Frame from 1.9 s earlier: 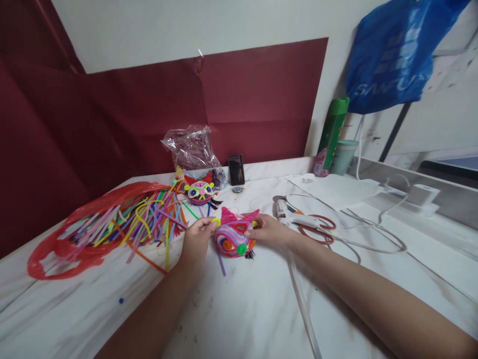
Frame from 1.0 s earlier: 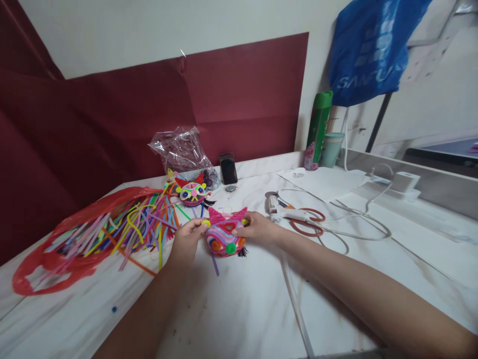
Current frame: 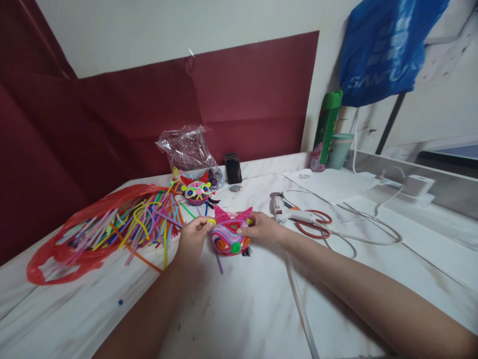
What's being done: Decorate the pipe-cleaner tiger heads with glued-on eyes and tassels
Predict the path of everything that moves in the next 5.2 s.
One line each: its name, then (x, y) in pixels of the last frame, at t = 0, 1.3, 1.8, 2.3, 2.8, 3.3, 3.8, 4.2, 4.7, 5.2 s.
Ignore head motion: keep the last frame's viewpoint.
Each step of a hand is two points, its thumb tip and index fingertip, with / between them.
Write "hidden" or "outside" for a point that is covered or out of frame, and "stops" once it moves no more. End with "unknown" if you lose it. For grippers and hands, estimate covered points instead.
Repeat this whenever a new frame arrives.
pink striped pipe-cleaner tiger head: (230, 234) (230, 235) (227, 234) (226, 232) (224, 225) (218, 220) stops
left hand: (213, 225)/(213, 224) (213, 224)/(212, 217) (225, 241)/(223, 217) (217, 230)/(216, 221) (214, 233)/(216, 214) (210, 230)/(212, 211) (209, 233)/(208, 211) (209, 230)/(206, 210) (209, 228)/(209, 214) (215, 230)/(207, 211)
right hand: (236, 232)/(231, 224) (237, 233)/(233, 226) (239, 228)/(236, 211) (241, 233)/(238, 221) (241, 233)/(240, 220) (242, 228)/(241, 214) (246, 222)/(248, 219) (244, 221)/(247, 229) (243, 222)/(246, 231) (238, 236)/(243, 209)

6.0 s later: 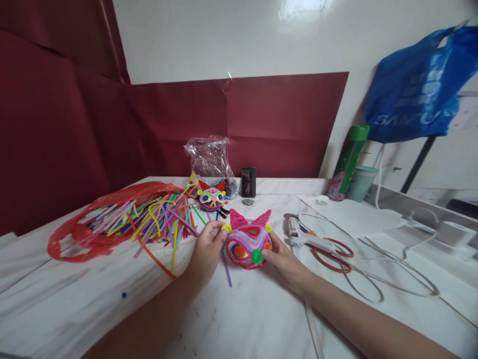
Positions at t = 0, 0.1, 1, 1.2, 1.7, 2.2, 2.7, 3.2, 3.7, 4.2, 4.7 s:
pink striped pipe-cleaner tiger head: (247, 243) (247, 245) (246, 247) (246, 247) (250, 238) (250, 239) (248, 241) (245, 249) (244, 249) (251, 239) (256, 231)
left hand: (230, 230)/(226, 228) (230, 229)/(227, 232) (231, 232)/(226, 235) (232, 232)/(227, 236) (227, 233)/(228, 227) (233, 238)/(230, 230) (228, 231)/(226, 229) (231, 235)/(227, 238) (231, 236)/(227, 238) (234, 243)/(231, 225) (242, 244)/(236, 238)
right hand: (262, 250)/(254, 231) (260, 252)/(254, 232) (259, 256)/(254, 233) (258, 255)/(254, 236) (265, 241)/(256, 232) (265, 239)/(255, 233) (263, 246)/(256, 234) (258, 253)/(252, 240) (256, 255)/(251, 241) (266, 242)/(259, 231) (265, 237)/(264, 227)

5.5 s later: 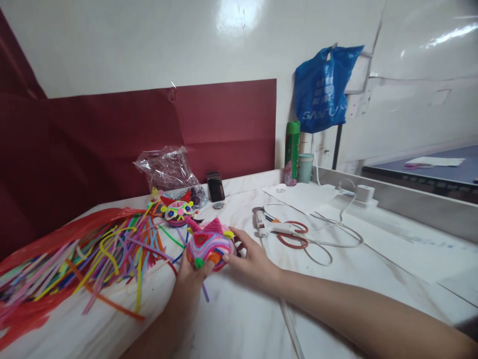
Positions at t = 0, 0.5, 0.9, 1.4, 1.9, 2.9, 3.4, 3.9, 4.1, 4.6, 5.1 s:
pink striped pipe-cleaner tiger head: (211, 247) (212, 238) (205, 244) (190, 234) (201, 240) (206, 245) (207, 244) (191, 235) stops
left hand: (212, 257)/(199, 239) (202, 253)/(193, 232) (198, 259)/(196, 230) (187, 250)/(178, 227) (194, 253)/(192, 227) (199, 255)/(196, 230) (200, 256)/(194, 230) (186, 250)/(183, 229) (186, 249)/(183, 231) (186, 249)/(183, 235) (190, 251)/(184, 234)
right hand: (223, 257)/(227, 229) (228, 249)/(224, 231) (229, 249)/(222, 228) (232, 235)/(238, 240) (226, 246)/(227, 244) (236, 232)/(233, 227) (232, 236)/(230, 231) (227, 247)/(234, 250) (230, 239)/(237, 246) (235, 238)/(237, 242) (240, 242)/(237, 241)

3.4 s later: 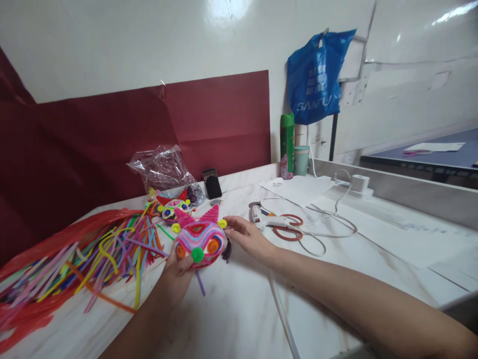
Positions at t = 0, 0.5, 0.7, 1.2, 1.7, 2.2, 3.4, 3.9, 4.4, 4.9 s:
pink striped pipe-cleaner tiger head: (200, 241) (184, 233) (185, 233) (187, 233) (188, 235) (201, 244) (199, 241) (199, 243) (188, 255) (195, 263)
left hand: (193, 253)/(188, 228) (178, 248)/(176, 228) (178, 247)/(176, 229) (179, 247)/(176, 233) (183, 248)/(178, 233) (196, 262)/(185, 229) (201, 266)/(183, 228) (187, 262)/(186, 233) (192, 256)/(189, 236) (190, 274)/(187, 239)
right hand: (224, 232)/(223, 227) (221, 243)/(228, 246) (223, 236)/(230, 241) (229, 234)/(231, 238) (233, 237)/(231, 237) (222, 248)/(220, 227) (220, 266)/(214, 231) (221, 275)/(205, 254) (221, 280)/(203, 267) (218, 276)/(209, 248)

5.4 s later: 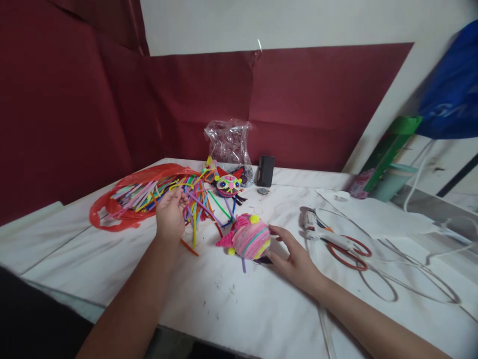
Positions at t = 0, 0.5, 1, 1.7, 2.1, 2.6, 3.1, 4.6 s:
left hand: (182, 190)/(181, 194) (218, 203)/(216, 202) (225, 214)/(224, 212) (219, 214)/(221, 211) (217, 212)/(222, 212) (218, 213)/(222, 213) (220, 215)/(225, 215) (224, 220)/(229, 222)
right hand: (268, 251)/(268, 229) (284, 227)/(284, 235) (268, 204)/(266, 205) (230, 134)/(229, 130) (221, 135)/(226, 130) (227, 138)/(226, 136) (232, 178)/(232, 174) unknown

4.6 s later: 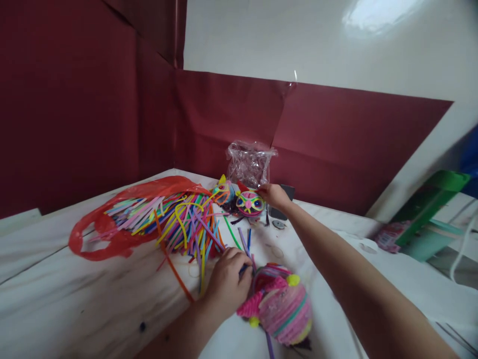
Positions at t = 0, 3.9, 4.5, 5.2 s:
clear plastic bag of tassels: (249, 167) (265, 197) (268, 185) (272, 171)
dark purple tassel: hidden hidden (349, 298) (348, 285)
left hand: (246, 267)/(253, 271) (242, 261)/(246, 231) unknown

